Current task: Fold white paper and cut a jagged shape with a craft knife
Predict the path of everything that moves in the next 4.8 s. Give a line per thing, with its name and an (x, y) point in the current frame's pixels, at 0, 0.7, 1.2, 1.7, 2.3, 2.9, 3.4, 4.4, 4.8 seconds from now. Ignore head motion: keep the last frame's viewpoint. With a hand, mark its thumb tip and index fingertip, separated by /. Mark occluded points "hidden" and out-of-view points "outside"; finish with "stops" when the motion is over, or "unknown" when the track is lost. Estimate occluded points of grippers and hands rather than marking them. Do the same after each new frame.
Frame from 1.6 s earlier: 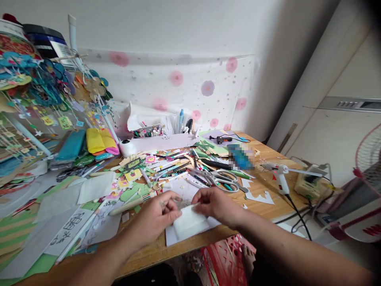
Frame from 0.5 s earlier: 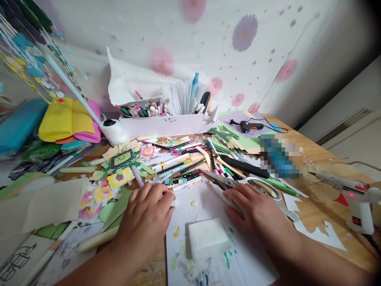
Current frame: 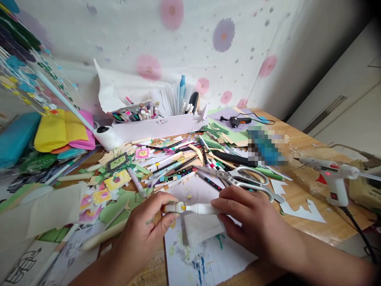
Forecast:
folded white tissue paper: (202, 228) (202, 228) (202, 226) (194, 226) (164, 191) (174, 191) (129, 169) (143, 184) (186, 230)
large ink-stained white sheet: (205, 246) (205, 246) (205, 246) (205, 246) (205, 246) (195, 271) (210, 159) (214, 260) (181, 280)
white marker with yellow tip: (204, 209) (197, 218) (213, 181) (201, 189) (211, 181) (240, 222) hidden hidden hidden
white marker cap: (173, 207) (178, 218) (201, 175) (191, 182) (200, 175) (229, 192) hidden hidden hidden
left hand: (173, 210)/(177, 204) (180, 221)/(184, 210) (186, 245)/(192, 223) (188, 239)/(189, 227) (158, 194)/(158, 201) (169, 192)/(168, 186) (128, 174)/(134, 167) (143, 185)/(149, 185) (173, 224)/(160, 234)
right hand: (223, 213)/(211, 207) (217, 219)/(210, 216) (222, 188)/(221, 185) (208, 234)/(208, 237) (221, 207)/(214, 200) outside/(205, 276) (278, 174)/(259, 169) (280, 232)/(268, 203) (231, 225)/(229, 208)

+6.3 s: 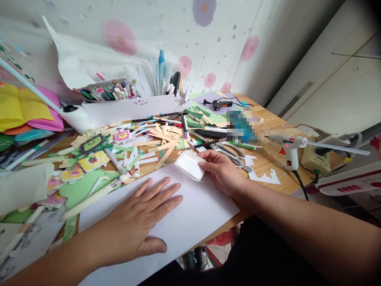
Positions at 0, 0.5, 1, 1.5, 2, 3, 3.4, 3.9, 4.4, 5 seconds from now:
left hand: (165, 246)/(181, 200) (186, 223)/(196, 207) (186, 200)/(190, 206) (187, 202)/(190, 209) (188, 200)/(192, 205) (185, 200)/(193, 206) (185, 196)/(190, 202) (185, 199)/(191, 205) (184, 206)/(193, 210) (187, 208)/(191, 219)
right hand: (199, 161)/(200, 156) (193, 164)/(195, 162) stops

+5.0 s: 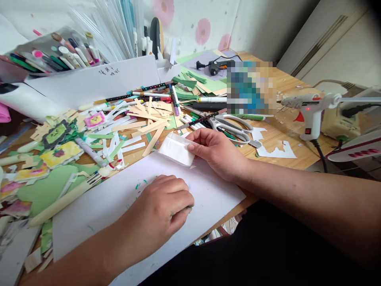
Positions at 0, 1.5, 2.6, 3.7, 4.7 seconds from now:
left hand: (184, 200)/(189, 213) (181, 204)/(189, 216) (160, 195)/(160, 203) (149, 209)/(151, 210) outside/(244, 223)
right hand: (186, 146)/(188, 146) (186, 146)/(188, 146) (184, 146)/(186, 146) (182, 152)/(185, 150) (182, 139)/(179, 140)

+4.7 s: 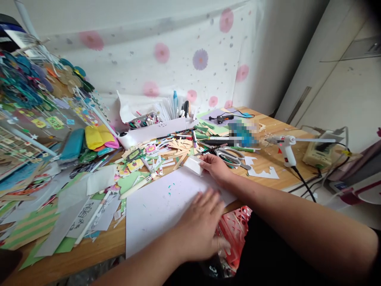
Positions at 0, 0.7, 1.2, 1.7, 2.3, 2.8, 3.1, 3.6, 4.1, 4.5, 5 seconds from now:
left hand: (235, 252)/(230, 206) (199, 235)/(198, 196) (182, 239)/(192, 213) (173, 246)/(173, 199) (172, 225)/(171, 193) (167, 219)/(172, 193) (164, 216)/(168, 200) (158, 207)/(164, 198) (168, 209)/(165, 185) (161, 229)/(167, 203) (161, 222)/(166, 197)

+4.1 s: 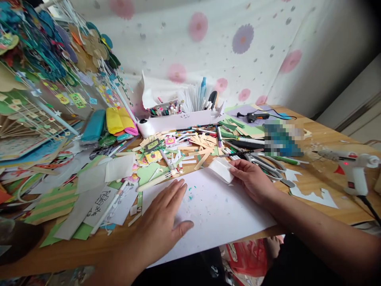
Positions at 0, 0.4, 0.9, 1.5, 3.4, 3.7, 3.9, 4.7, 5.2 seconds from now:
folded white tissue paper: (221, 170) (222, 171) (221, 172) (240, 153) hidden (214, 184) (220, 176) (224, 171) (213, 173)
left hand: (190, 219)/(188, 188) (178, 238)/(186, 207) (179, 229)/(187, 201) (170, 200)/(169, 202) unknown
right hand: (228, 168)/(230, 168) (228, 169)/(230, 168) (229, 170)/(230, 170) (248, 155)/(248, 153) unknown

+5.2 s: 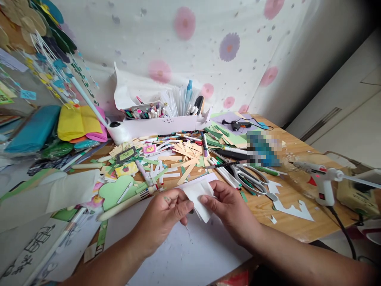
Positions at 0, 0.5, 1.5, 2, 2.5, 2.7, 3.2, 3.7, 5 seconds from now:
folded white tissue paper: (200, 199) (196, 199) (194, 195) (201, 213) (197, 226) (198, 226) (198, 226) (196, 222) (188, 203)
left hand: (195, 201)/(193, 210) (190, 196)/(188, 212) (198, 207)/(202, 201) (201, 224)/(200, 228) (194, 208)/(192, 216) (194, 210)/(191, 214) (191, 205)/(184, 218) (190, 206)/(181, 219) (185, 200)/(188, 204)
right hand: (201, 197)/(203, 199) (201, 197)/(209, 204) (201, 198)/(207, 207) (202, 203)/(206, 208) (195, 213)/(199, 215) (197, 210)/(201, 220) (199, 207)/(204, 217) (200, 209)/(203, 213) (191, 209)/(199, 212)

